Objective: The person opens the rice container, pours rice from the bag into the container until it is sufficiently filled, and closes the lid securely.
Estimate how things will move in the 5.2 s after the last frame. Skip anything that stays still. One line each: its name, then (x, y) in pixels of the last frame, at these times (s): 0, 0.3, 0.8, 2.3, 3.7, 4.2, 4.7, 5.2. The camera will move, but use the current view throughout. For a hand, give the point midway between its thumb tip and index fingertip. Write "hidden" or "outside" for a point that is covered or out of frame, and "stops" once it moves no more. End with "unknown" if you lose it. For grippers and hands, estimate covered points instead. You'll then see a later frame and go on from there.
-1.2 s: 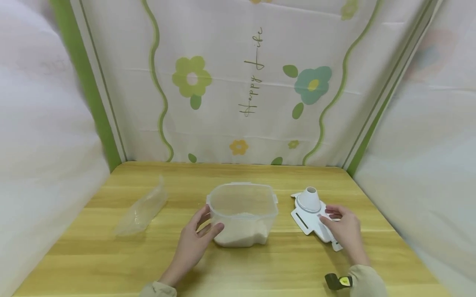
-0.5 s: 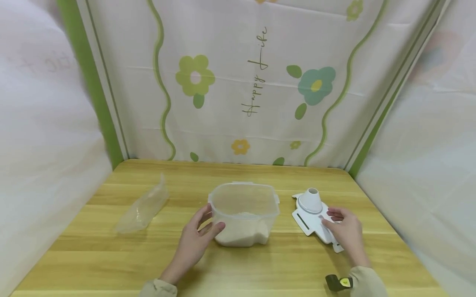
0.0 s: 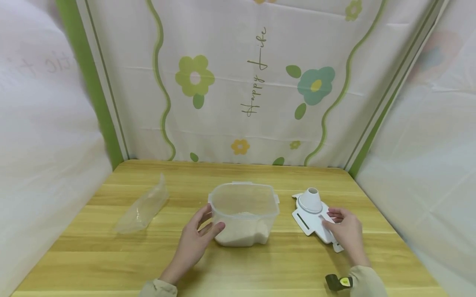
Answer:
white container lid with spout: (315, 217) (316, 217) (314, 215) (313, 211) (311, 205) (312, 199) (313, 193) (311, 190)
right hand: (328, 218) (328, 218) (329, 216) (328, 213) (328, 207) (330, 201) (332, 196) (330, 192)

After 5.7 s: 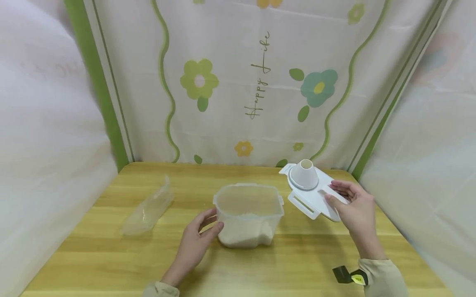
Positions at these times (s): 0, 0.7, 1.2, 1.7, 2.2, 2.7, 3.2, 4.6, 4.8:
white container lid with spout: (312, 189) (311, 186) (307, 183) (302, 183) (289, 185) (275, 189) (269, 190) (248, 195) (246, 196)
right hand: (331, 191) (328, 188) (324, 185) (322, 185) (307, 185) (294, 186) (287, 186) (262, 189) (259, 190)

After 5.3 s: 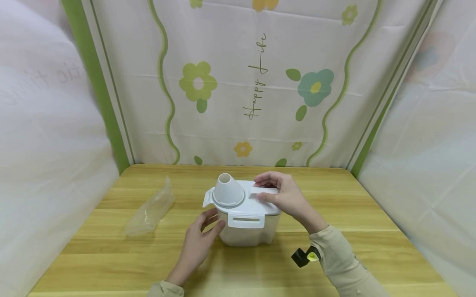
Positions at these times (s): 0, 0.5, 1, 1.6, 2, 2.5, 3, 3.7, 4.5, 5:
left hand: (220, 217) (221, 218) (221, 217) (221, 218) (221, 217) (221, 217) (221, 217) (220, 216) (211, 208) (213, 209)
right hand: (255, 190) (257, 190) (258, 190) (258, 190) (257, 190) (260, 190) (276, 192) (278, 193) (282, 199) (281, 199)

